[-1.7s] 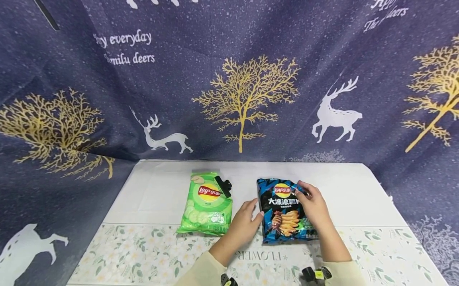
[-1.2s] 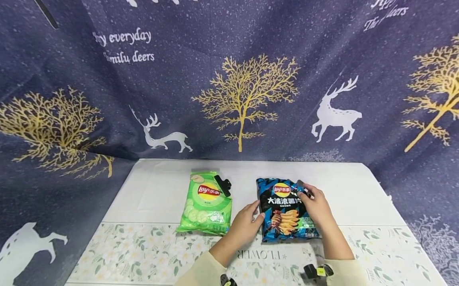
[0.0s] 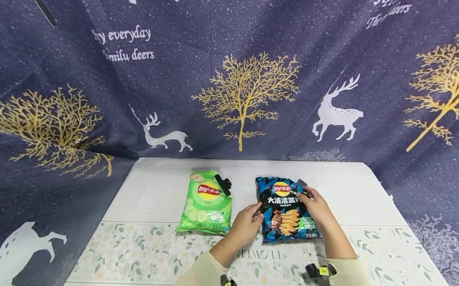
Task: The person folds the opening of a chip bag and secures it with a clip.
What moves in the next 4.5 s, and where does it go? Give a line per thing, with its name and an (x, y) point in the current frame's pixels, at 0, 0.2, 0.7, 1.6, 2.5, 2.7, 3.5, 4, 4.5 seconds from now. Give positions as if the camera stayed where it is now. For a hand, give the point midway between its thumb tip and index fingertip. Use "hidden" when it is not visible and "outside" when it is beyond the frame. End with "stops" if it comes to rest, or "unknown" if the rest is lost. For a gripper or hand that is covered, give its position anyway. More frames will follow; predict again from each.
blue and black Lay's chip bag: (285, 210) (285, 210) (284, 209) (283, 205) (277, 196) (275, 194) (272, 193) stops
left hand: (262, 208) (261, 208) (262, 208) (263, 205) (259, 198) (257, 197) (249, 191) (246, 188) (238, 183)

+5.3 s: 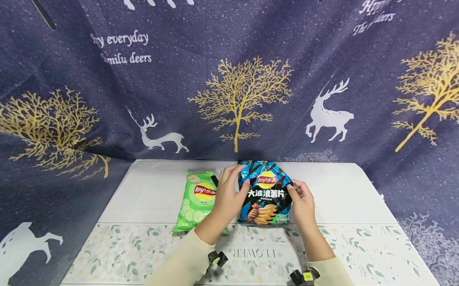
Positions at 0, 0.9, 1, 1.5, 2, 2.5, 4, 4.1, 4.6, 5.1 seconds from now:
left hand: (247, 172) (260, 163) (262, 163) (265, 166) stops
right hand: (289, 184) (288, 185) (288, 185) (286, 185) (286, 185) (291, 181) (284, 184) (284, 184) (292, 180) (298, 182)

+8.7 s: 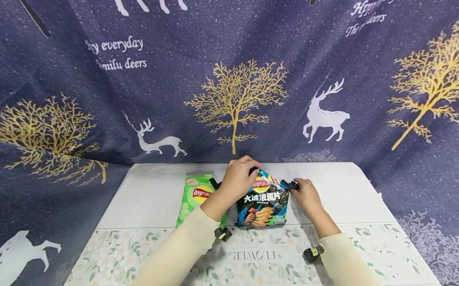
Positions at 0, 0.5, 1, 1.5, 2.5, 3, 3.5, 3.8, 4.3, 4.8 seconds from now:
black bag clip: (290, 186) (291, 186) (291, 185) (289, 186) (283, 179) (281, 177) stops
right hand: (294, 185) (292, 186) (293, 187) (291, 187) (287, 181) (286, 178) stops

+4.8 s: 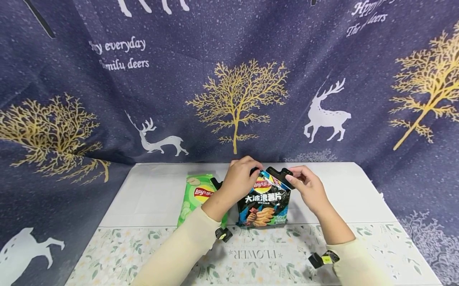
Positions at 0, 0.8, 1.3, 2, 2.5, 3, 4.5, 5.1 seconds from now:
left hand: (262, 170) (262, 171) (262, 171) (262, 170) (262, 170) (262, 170) (251, 158) (239, 159)

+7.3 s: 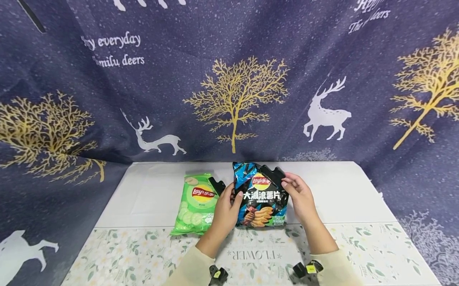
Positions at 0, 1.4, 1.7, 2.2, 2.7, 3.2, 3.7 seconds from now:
left hand: (237, 186) (237, 188) (237, 189) (239, 191) (240, 194) stops
right hand: (283, 178) (283, 180) (283, 181) (282, 185) (281, 186) stops

